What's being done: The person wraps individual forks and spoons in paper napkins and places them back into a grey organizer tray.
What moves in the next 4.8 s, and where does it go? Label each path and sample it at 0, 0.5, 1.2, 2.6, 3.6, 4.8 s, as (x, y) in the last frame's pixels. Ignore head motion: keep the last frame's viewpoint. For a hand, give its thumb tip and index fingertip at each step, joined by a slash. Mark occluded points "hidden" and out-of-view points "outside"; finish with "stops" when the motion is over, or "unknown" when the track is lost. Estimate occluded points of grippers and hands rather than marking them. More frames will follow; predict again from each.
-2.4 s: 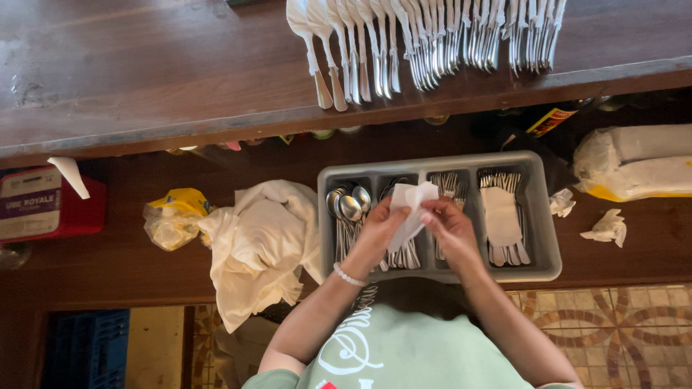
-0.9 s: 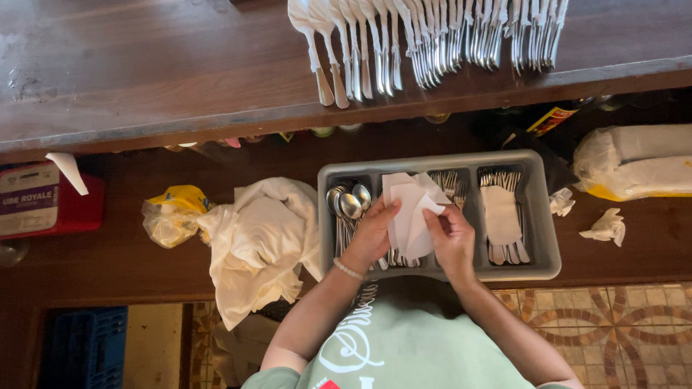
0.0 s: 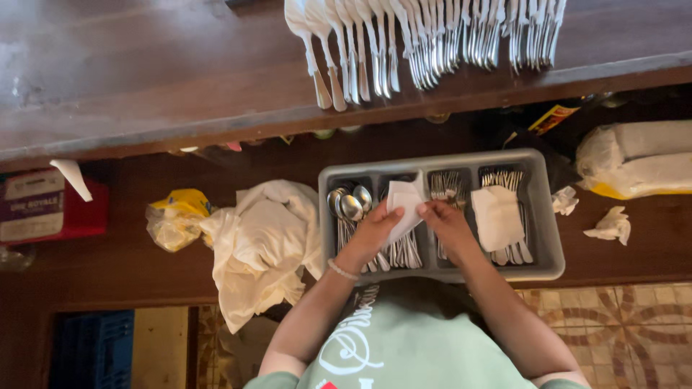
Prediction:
stack of white paper napkins: (403, 209) (404, 207) (401, 202) (410, 206) (404, 225) (406, 228)
left hand: (401, 209)/(409, 198) (399, 207)/(404, 194) (388, 202)/(398, 203) (408, 210)/(406, 202) (378, 208)/(388, 205) (393, 212)/(407, 215)
right hand: (422, 208)/(420, 211) (418, 205)/(416, 200) (402, 216)/(408, 202) (418, 204)/(412, 204) (459, 205)/(454, 204) (418, 215)/(426, 203)

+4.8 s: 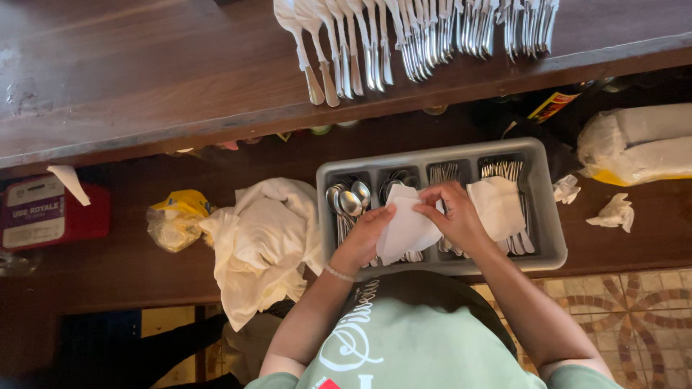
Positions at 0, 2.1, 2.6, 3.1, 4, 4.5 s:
stack of white paper napkins: (405, 224) (372, 215) (368, 214) (381, 196) (361, 174) (366, 179)
single white paper napkin: (497, 207) (472, 196) hidden hidden hidden hidden
left hand: (391, 208)/(406, 210) (364, 207)/(372, 205) (362, 206)/(370, 204) (379, 189)/(387, 188) (343, 166)/(358, 162) (358, 174)/(362, 166)
right hand: (417, 210)/(424, 198) (467, 194)/(483, 188) unknown

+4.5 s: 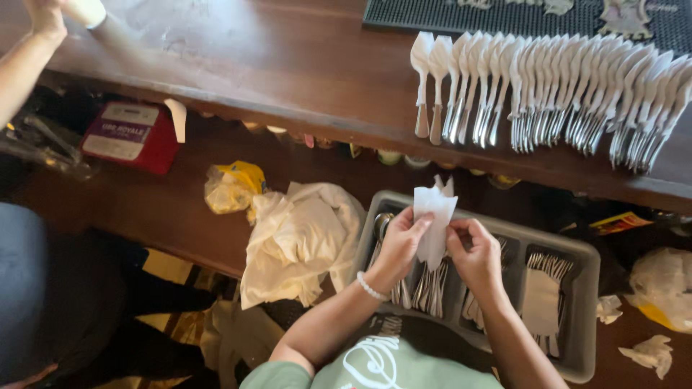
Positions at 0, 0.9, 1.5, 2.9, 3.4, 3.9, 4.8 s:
stack of white paper napkins: (434, 221) (441, 230) (432, 238) (386, 241) (382, 250) (387, 257) (383, 256)
single white paper napkin: hidden hidden (458, 249) (538, 296) stops
left hand: (429, 214)/(435, 209) (432, 217)/(439, 208) (416, 211)/(429, 209) (374, 232)/(380, 224) (373, 247)/(377, 234) (383, 248)/(390, 242) (378, 246)/(382, 241)
right hand: (450, 228)/(451, 224) (456, 226)/(452, 223) (454, 232)/(455, 230) (491, 276)/(496, 278) (452, 264)/(458, 260) (422, 259)/(432, 259) (428, 258)/(429, 259)

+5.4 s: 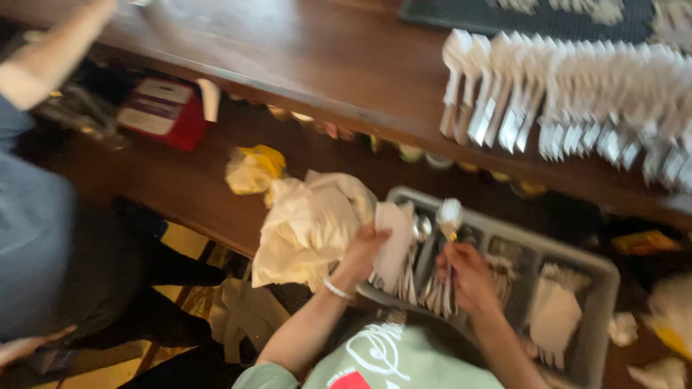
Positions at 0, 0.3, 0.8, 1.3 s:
stack of white paper napkins: (393, 242) (396, 228) (405, 228) (400, 228)
metal fork: (450, 239) (442, 237) (432, 247) (426, 247)
metal spoon: (450, 236) (441, 234) (429, 244) (422, 244)
left hand: (392, 233)/(395, 231) (395, 227)/(403, 221) (404, 225)/(414, 220) (388, 209)/(402, 210)
right hand: (452, 251)/(449, 251) (443, 250)/(443, 252) (438, 263)/(439, 263) (435, 263)/(434, 263)

